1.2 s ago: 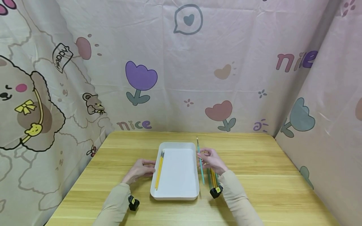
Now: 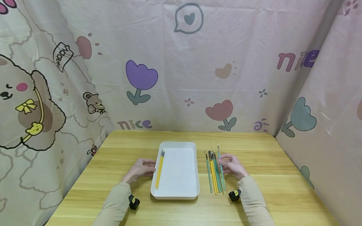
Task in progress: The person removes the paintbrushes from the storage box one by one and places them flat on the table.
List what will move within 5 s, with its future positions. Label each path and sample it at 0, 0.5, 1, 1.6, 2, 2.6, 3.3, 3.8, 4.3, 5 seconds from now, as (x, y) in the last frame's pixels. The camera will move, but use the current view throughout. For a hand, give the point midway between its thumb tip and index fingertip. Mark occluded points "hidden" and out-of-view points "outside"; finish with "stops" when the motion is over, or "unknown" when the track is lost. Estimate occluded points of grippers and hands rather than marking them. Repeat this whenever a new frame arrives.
right hand: (215, 162) (215, 163) (216, 165) (216, 165) (216, 166) (216, 167) (216, 166) (216, 163) (211, 159) (200, 158)

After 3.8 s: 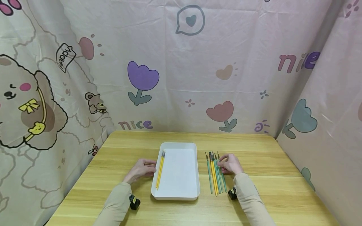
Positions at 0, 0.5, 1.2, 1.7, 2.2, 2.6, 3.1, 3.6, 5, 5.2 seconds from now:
right hand: (216, 164) (211, 160) (201, 158) (190, 158) (181, 158) (173, 159) (168, 159) (163, 160) (160, 166) (160, 167)

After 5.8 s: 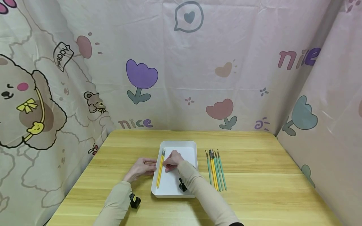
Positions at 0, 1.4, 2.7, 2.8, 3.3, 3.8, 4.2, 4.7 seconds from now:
yellow paintbrush: (161, 169) (162, 169) (170, 165) (173, 163) (189, 159) (208, 160) (217, 163) (223, 167)
right hand: (160, 165) (159, 166) (165, 162) (168, 160) (184, 156) (204, 156) (213, 160) (219, 163)

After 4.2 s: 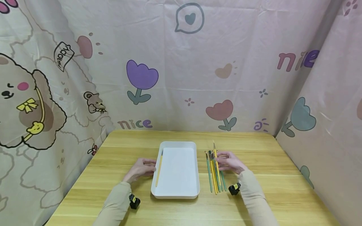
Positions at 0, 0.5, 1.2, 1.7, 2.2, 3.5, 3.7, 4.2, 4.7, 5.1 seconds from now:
yellow paintbrush: (217, 164) (223, 168) (224, 170) (224, 170) (223, 171) hidden hidden (223, 170) stops
right hand: (213, 160) (219, 164) (220, 166) (219, 167) (219, 169) (195, 155) (187, 156) (172, 157) (163, 160) (159, 164)

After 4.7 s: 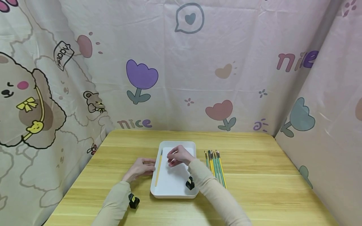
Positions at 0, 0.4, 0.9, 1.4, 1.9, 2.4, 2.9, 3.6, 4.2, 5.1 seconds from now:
light yellow paintbrush: (159, 168) (159, 168) (159, 168) (159, 168) (161, 168) (162, 168) (162, 168) (168, 164) (181, 159) (210, 159)
right hand: (163, 159) (158, 163) (155, 167) (155, 167) (156, 166) (157, 166) (158, 167) (162, 163) (174, 158) (205, 159)

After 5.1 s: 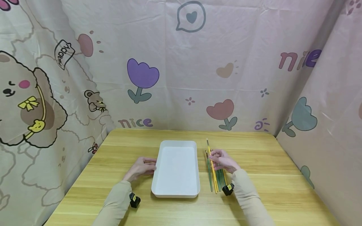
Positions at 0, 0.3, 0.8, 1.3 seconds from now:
light yellow paintbrush: (211, 159) (221, 163) (227, 168) (227, 170)
right hand: (206, 159) (215, 161) (221, 166) (222, 168)

